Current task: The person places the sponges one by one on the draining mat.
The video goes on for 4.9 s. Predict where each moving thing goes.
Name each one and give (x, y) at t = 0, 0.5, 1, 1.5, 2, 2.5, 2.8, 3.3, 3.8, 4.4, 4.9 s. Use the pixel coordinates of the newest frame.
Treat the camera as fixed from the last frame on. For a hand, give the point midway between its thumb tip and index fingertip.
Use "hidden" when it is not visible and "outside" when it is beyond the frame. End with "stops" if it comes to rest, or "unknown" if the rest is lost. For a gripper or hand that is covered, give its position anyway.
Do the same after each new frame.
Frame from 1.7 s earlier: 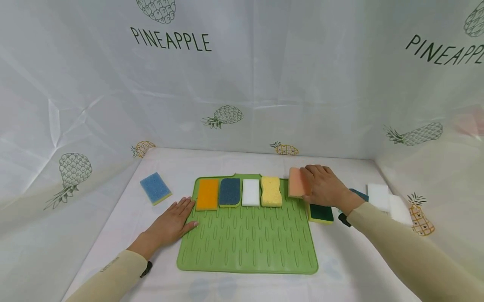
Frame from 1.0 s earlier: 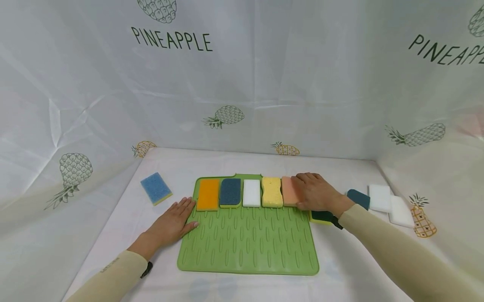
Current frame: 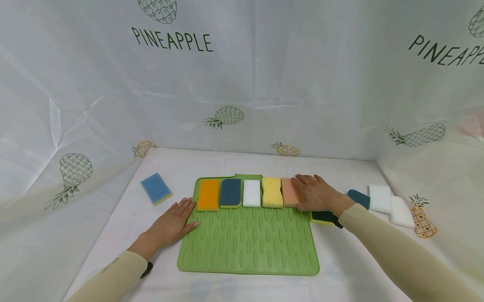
dark green and yellow sponge: (321, 216) (321, 216) (321, 216) (321, 208) (324, 196) (315, 189) (316, 187) (300, 186) (272, 192) (247, 206) (221, 220)
right hand: (297, 193) (312, 186) (327, 206) (326, 209) (330, 198) (322, 191) (323, 187) (307, 189) (277, 196) (249, 207) (221, 223)

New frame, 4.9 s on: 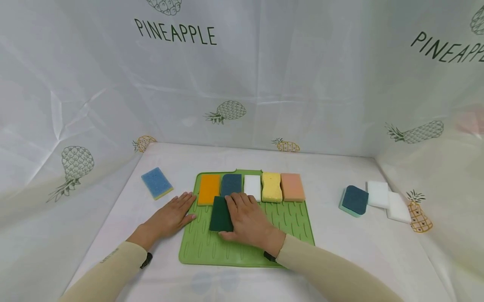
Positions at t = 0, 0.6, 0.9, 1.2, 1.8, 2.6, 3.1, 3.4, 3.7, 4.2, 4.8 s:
dark green and yellow sponge: (222, 215) (202, 232) stops
right hand: (222, 217) (201, 235) (200, 237) (201, 237) (201, 236) (244, 205) (308, 190) (336, 187) (353, 195) (366, 199) (362, 203)

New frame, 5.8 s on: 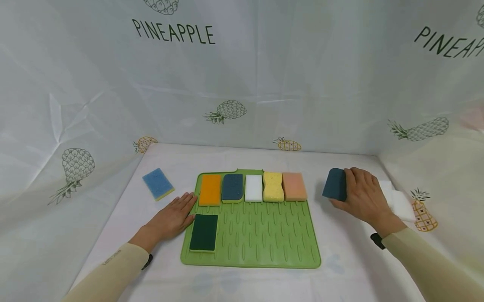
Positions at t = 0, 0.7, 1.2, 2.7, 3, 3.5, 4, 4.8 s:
dark blue and mint sponge: (337, 185) (309, 184) (279, 197) (231, 233) stops
right hand: (345, 186) (314, 186) (283, 201) (230, 235) (230, 235) (229, 235) (230, 229) (283, 188)

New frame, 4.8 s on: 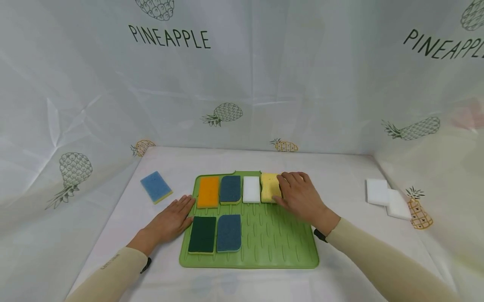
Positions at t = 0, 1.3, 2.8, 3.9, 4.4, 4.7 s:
white foam sponge: (377, 191) (377, 191) (377, 192) (351, 178) (332, 174) (321, 177)
right hand: (279, 189) (388, 192) (388, 194) (362, 183) (342, 177) (329, 179)

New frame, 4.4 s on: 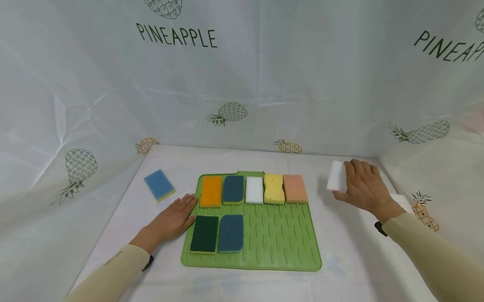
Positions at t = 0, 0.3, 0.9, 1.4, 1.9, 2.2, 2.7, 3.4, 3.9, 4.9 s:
white foam sponge: (338, 176) (326, 179) (298, 190) (273, 210) (259, 228) (256, 233) stops
right hand: (347, 180) (333, 181) (304, 193) (276, 214) (260, 232) (256, 237) (255, 236) (255, 235) (262, 218) (348, 186)

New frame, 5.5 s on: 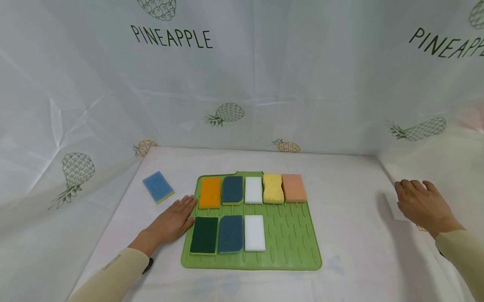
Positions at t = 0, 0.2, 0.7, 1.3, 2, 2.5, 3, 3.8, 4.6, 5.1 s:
white foam sponge: (396, 208) (396, 208) (399, 205) (403, 206) (388, 201) (372, 193) (356, 189) (337, 185) (303, 201) (286, 223)
right hand: (402, 195) (406, 200) (405, 202) (415, 209) (400, 206) (383, 196) (366, 191) (346, 187) (309, 204) (288, 225)

